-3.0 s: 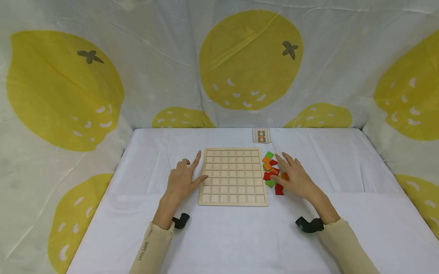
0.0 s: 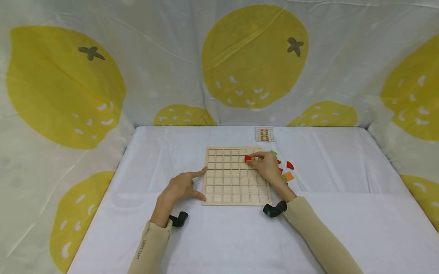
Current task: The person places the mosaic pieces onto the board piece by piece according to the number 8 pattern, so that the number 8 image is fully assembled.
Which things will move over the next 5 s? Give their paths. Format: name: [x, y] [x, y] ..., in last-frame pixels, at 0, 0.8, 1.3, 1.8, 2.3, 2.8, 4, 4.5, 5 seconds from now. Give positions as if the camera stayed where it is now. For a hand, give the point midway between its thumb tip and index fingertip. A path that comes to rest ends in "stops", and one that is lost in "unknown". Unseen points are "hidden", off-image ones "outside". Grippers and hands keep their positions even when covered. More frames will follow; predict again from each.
right hand: [243, 159] [241, 158] [239, 158] [239, 159] [262, 161] [273, 168] [275, 172] [277, 170] [276, 167]

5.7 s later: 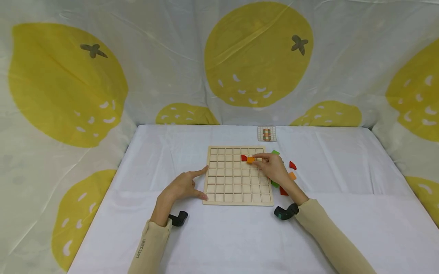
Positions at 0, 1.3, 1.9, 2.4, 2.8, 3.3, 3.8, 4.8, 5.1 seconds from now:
orange square mosaic piece: [250, 161] [237, 158] stops
right hand: [248, 160] [235, 157] [236, 157] [263, 160] [274, 165] [279, 172] stops

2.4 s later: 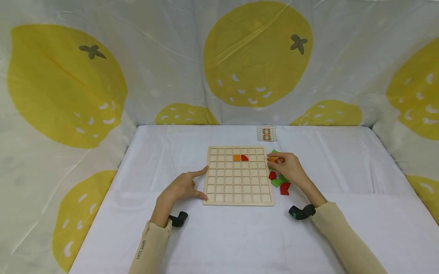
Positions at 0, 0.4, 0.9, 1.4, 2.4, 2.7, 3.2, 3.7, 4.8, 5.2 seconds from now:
red quarter-circle mosaic piece: hidden hidden [281, 170] [281, 170] [281, 169] [281, 169] [272, 164] [243, 159] [230, 158] [229, 158]
right hand: [263, 160] [274, 165] [279, 171] [278, 172] [279, 169] [279, 170] [268, 165] [239, 160] [225, 157] [225, 157]

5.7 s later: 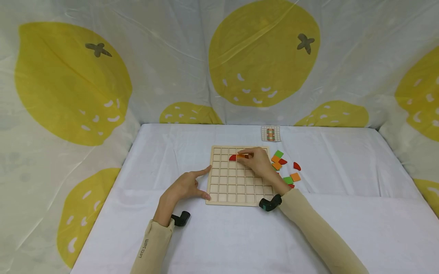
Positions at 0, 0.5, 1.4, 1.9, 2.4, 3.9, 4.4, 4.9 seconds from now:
green square mosaic piece: [288, 180] [288, 180] [287, 181] [288, 180] [288, 176] [254, 166] [250, 165] [249, 165]
right hand: [233, 157] [258, 160] [286, 179] [286, 181] [286, 177] [252, 167] [249, 166] [247, 165]

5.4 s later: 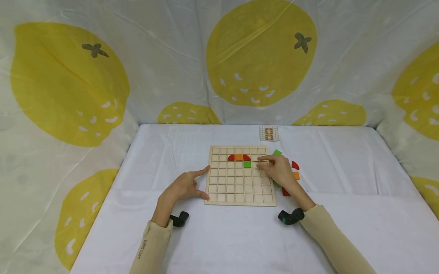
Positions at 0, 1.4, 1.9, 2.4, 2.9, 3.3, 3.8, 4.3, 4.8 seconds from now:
right hand: [253, 163] [273, 177] [275, 178] [275, 178] [274, 177] [274, 176] [275, 177] [279, 181] [277, 181]

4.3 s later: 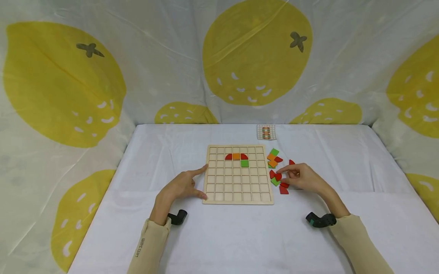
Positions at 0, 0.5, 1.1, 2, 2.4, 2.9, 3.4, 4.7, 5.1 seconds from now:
red quarter-circle mosaic piece: [278, 177] [275, 176] [274, 176] [251, 172] [246, 172] stops
right hand: [277, 180] [274, 180] [272, 179] [247, 174] [242, 172] [241, 171] [245, 171] [271, 166] [272, 166]

